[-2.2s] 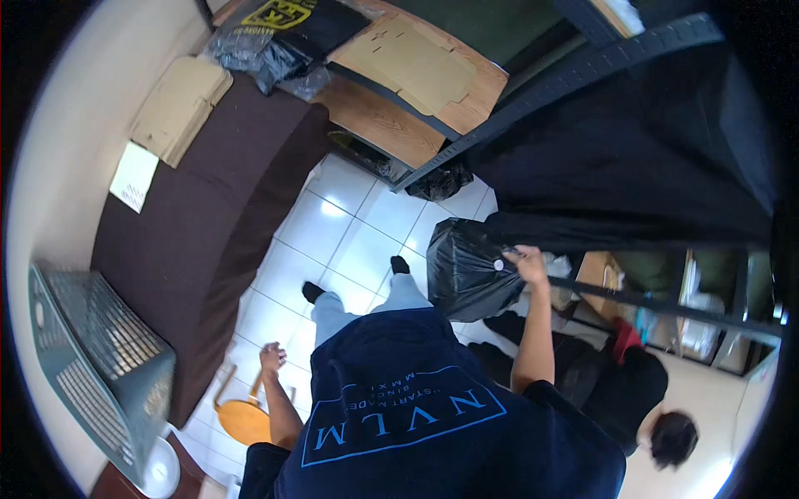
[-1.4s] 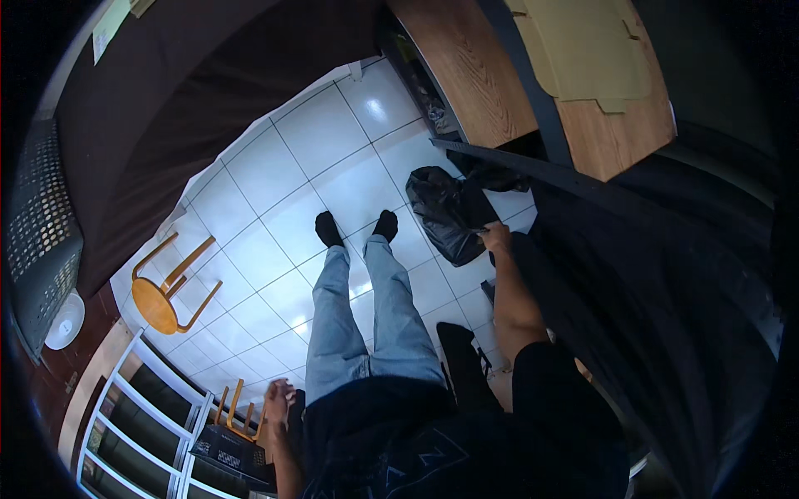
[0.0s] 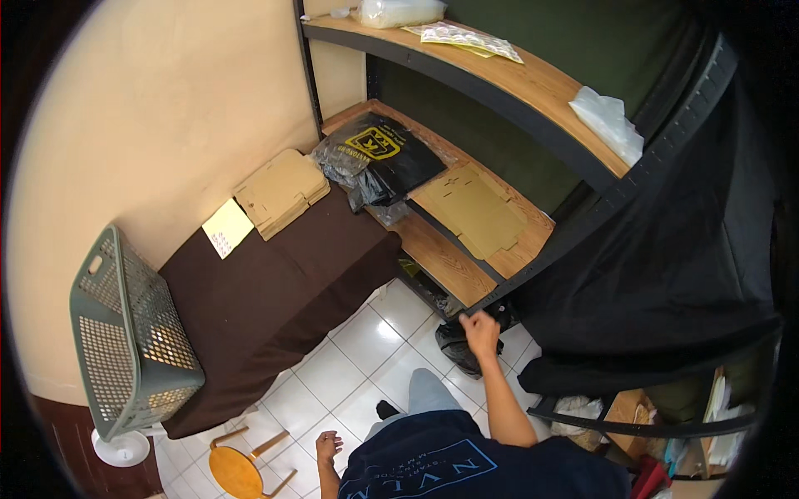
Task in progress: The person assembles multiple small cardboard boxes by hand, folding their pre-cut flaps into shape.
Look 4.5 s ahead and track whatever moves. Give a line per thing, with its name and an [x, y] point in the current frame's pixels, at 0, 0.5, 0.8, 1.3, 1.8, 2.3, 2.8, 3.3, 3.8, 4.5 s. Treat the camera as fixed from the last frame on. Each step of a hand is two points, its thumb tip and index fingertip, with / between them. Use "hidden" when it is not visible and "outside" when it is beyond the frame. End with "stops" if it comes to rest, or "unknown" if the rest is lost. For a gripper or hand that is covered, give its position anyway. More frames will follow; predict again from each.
foldable brown cardboard box: [280, 188] [280, 188] [280, 188] [280, 188] [284, 194] [282, 193] [279, 189] [307, 216] [279, 218] [261, 246]
left hand: [332, 432]/[335, 432] [313, 384]/[316, 382] [333, 346]/[336, 348] [280, 253]/[282, 253] [262, 231]/[257, 239] [261, 222]/[260, 226] [265, 216]/[265, 223] [289, 254]/[296, 252] [222, 254]/[248, 244] [242, 285]/[241, 280]
right hand: [461, 316]/[471, 324] [448, 247]/[462, 228] [451, 242]/[459, 223] [459, 242]/[464, 228] [441, 249]/[451, 241] [405, 254]/[408, 254] [382, 249]/[384, 250] [319, 231]/[323, 230] [302, 223]/[305, 219] [305, 245]/[301, 237]

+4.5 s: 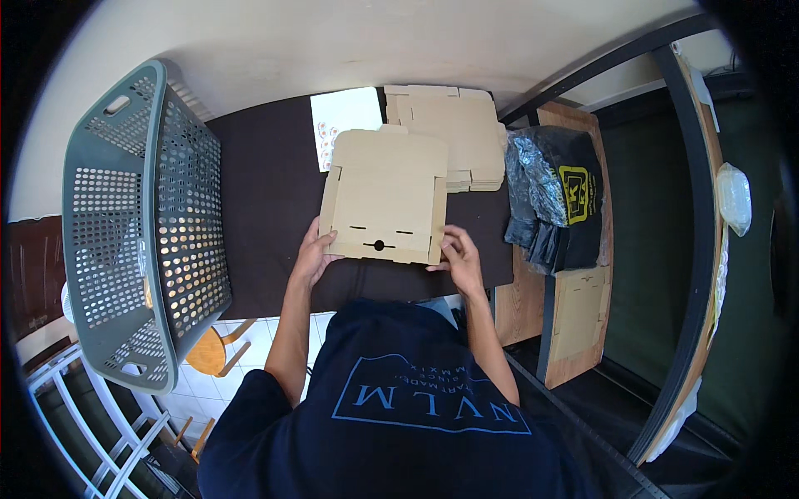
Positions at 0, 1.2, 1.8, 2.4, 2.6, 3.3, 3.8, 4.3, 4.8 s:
foldable brown cardboard box: [387, 196] [402, 250] [395, 278] [420, 234] [446, 184] [456, 121] [514, 103] [522, 136] [473, 163]
left hand: [335, 231]/[334, 213] [366, 299]/[365, 290] [340, 310]/[350, 296] [343, 250]/[339, 221] [329, 219]/[319, 198] [309, 235]/[310, 226] [380, 183]/[374, 177] [417, 155]/[410, 153] [399, 156]/[397, 152]
right hand: [442, 244]/[441, 226] [451, 285]/[443, 282] [426, 314]/[422, 308] [454, 269]/[458, 252] [474, 222]/[480, 209] [482, 146]/[485, 136] [546, 159]/[544, 148] [552, 207]/[551, 194] [510, 226]/[514, 208]

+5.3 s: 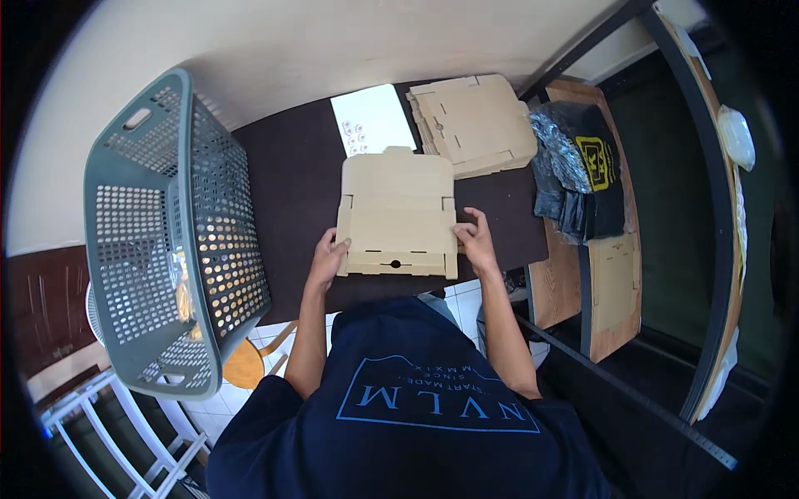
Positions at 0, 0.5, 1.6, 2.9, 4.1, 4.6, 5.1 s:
foldable brown cardboard box: [397, 213] [369, 219] [368, 223] [379, 230] [389, 224] [390, 224] [399, 232]
left hand: [351, 240]/[349, 230] [332, 258]/[320, 247] [347, 273]/[349, 268] [369, 277]/[367, 282] [394, 275]/[384, 269] [401, 276]/[400, 273] [415, 282]/[413, 278]
right hand: [456, 229]/[459, 216] [436, 251]/[426, 239] [421, 245]/[419, 246] [425, 269]/[432, 255] [434, 262]/[436, 256] [434, 266]/[431, 253] [436, 273]/[437, 272]

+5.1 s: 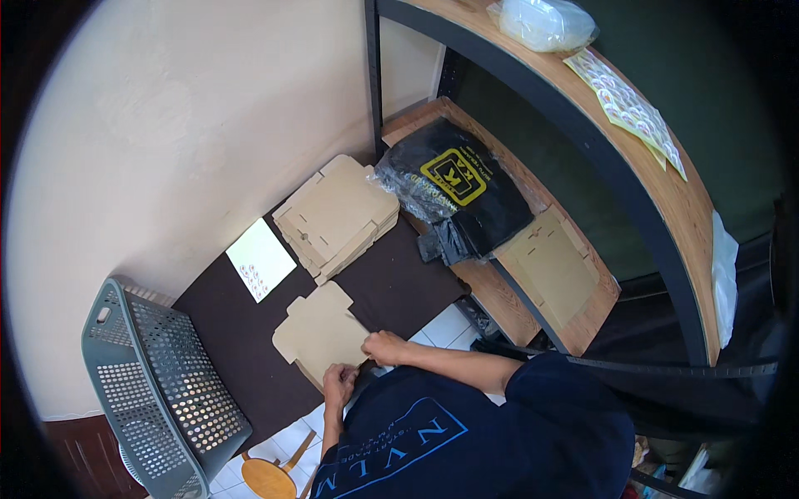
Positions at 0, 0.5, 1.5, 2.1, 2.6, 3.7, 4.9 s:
foldable brown cardboard box: [322, 336] [337, 339] [338, 338] [349, 353] [350, 354] [229, 306] [201, 286]
left hand: [355, 371]/[353, 367] [299, 352]/[285, 356] [316, 360]/[306, 350] [321, 371]/[314, 364] [337, 389]/[317, 365] [214, 322]/[211, 322] [290, 342]/[282, 334]
right hand: [371, 355]/[372, 353] [370, 337]/[371, 335] [361, 314]/[362, 300] [368, 324]/[369, 315] [385, 345]/[370, 316] [239, 288]/[242, 268] [325, 259]/[333, 243]

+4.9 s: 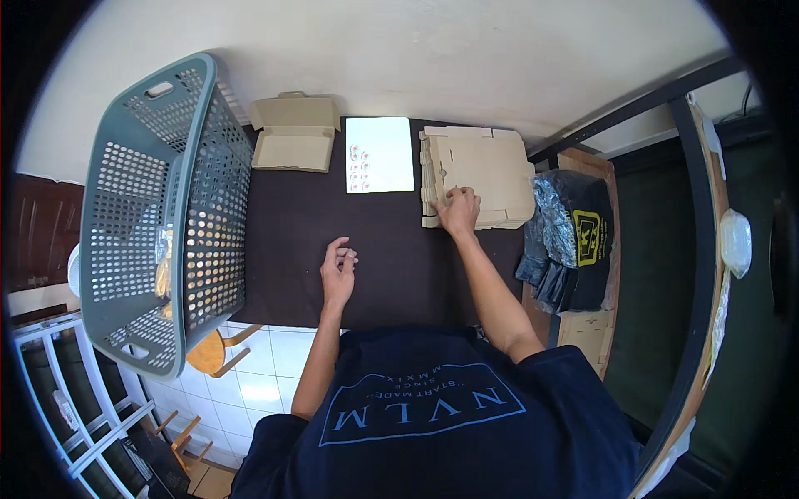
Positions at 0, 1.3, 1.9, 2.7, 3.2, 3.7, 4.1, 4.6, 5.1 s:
foldable brown cardboard box: [479, 176] [355, 257] [356, 252] [360, 263] [361, 250] stops
left hand: [350, 253]/[347, 239] [333, 317]/[331, 300] [356, 306]/[350, 281] [312, 326]/[319, 303] [320, 302]/[311, 277] [341, 299]/[337, 278] [340, 288]/[332, 273] [315, 258]/[312, 236] [311, 264]/[314, 253]
right hand: [435, 203]/[452, 195] [395, 280]/[400, 275] [399, 275]/[408, 260] [432, 311]/[429, 292] [429, 285]/[434, 278] [399, 279]/[407, 271] [399, 275]/[411, 265] [417, 254]/[421, 235] [411, 248]/[406, 232]

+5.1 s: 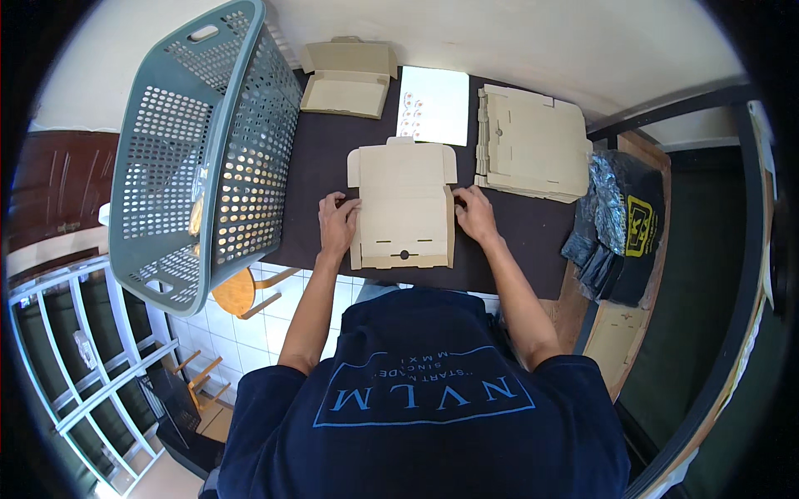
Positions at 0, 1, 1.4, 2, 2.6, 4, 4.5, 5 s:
foldable brown cardboard box: [402, 203] [403, 206] [402, 206] [406, 204] [403, 205] [404, 222] stops
left hand: [353, 211]/[357, 199] [349, 252]/[333, 241] [349, 190]/[331, 180] [374, 189]/[363, 173] [348, 187]/[338, 168] [383, 223]/[352, 191] [366, 224]/[358, 206] [410, 221]/[402, 191]
right hand: [459, 206]/[455, 190] [458, 244]/[466, 218] [449, 187]/[463, 169] [429, 182]/[439, 165] [410, 153]/[407, 137] [413, 186]/[410, 180] [414, 250]/[409, 233] [441, 224]/[438, 213]

